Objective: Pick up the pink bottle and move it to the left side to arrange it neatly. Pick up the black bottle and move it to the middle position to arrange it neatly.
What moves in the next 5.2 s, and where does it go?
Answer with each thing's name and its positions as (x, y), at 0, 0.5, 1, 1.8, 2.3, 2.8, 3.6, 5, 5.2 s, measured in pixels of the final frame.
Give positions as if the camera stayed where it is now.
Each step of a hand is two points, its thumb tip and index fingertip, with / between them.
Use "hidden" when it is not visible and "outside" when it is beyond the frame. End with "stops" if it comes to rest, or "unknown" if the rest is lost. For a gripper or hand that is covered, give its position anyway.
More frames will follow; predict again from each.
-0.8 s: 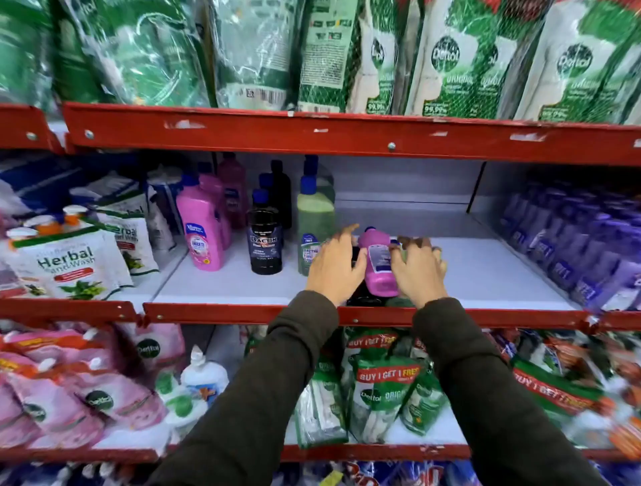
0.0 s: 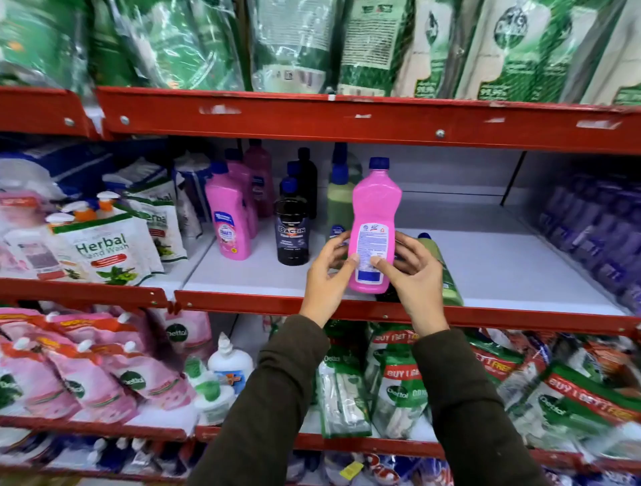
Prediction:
pink bottle with blue cap: (374, 228) (232, 228) (216, 234) stops
black bottle with blue cap: (389, 273) (389, 273) (389, 273) (389, 273) (381, 270) (393, 257) (285, 245) stops
green bottle with blue cap: (441, 271) (441, 271) (441, 271) (441, 271) (441, 271) (441, 271) (441, 271) (429, 267) (426, 269)
left hand: (358, 258)/(352, 237) (218, 252)/(216, 232) (196, 256)/(202, 245) (206, 262)/(192, 230) (346, 263)/(341, 253) (391, 265)/(375, 254) (273, 262)/(266, 239) (343, 259)/(343, 239) (408, 265)/(386, 253)
right hand: (374, 260)/(391, 235) (231, 260)/(248, 232) (229, 261)/(238, 241) (231, 262)/(245, 235) (393, 268)/(393, 257) (395, 266)/(398, 261) (284, 269)/(295, 251) (418, 260)/(417, 255) (445, 277)/(447, 282)

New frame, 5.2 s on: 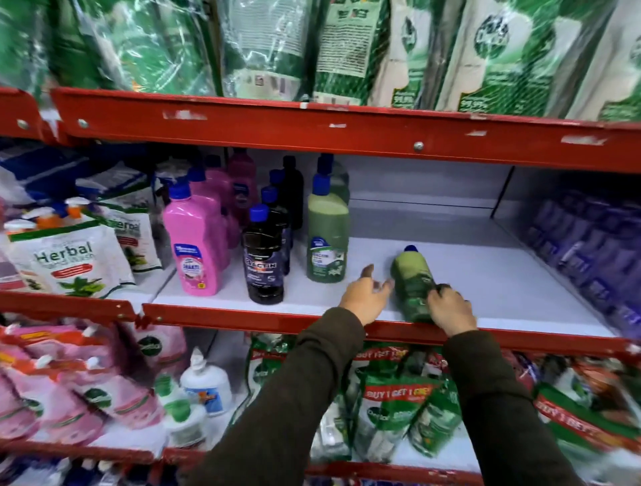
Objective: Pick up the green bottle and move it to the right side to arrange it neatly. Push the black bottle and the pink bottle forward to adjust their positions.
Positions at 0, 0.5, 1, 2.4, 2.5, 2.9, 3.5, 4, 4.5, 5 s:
pink bottle with blue cap: (191, 241) (191, 241) (191, 241) (191, 241) (191, 241) (191, 241) (191, 241) (186, 243) (178, 253) (178, 253)
black bottle with blue cap: (262, 256) (262, 256) (262, 256) (262, 256) (262, 256) (262, 257) (259, 267) stops
green bottle with blue cap: (415, 284) (396, 258) (345, 256) (333, 263) stops
left hand: (393, 281)/(372, 267) (378, 289)/(372, 252) (314, 281)/(322, 265) (283, 276)/(309, 262) (272, 279)/(296, 260) (227, 250)/(237, 236) (195, 272)/(210, 248) (151, 250)/(172, 236) (130, 273)/(144, 251) (232, 280)/(234, 259)
right hand: (433, 293)/(435, 298) (402, 288)/(416, 256) (355, 286)/(358, 269) (360, 284)/(359, 261) (362, 290)/(365, 264) (272, 262)/(282, 246) (267, 286)/(273, 257) (195, 253)/(205, 239) (207, 283)/(217, 262) (262, 287)/(280, 267)

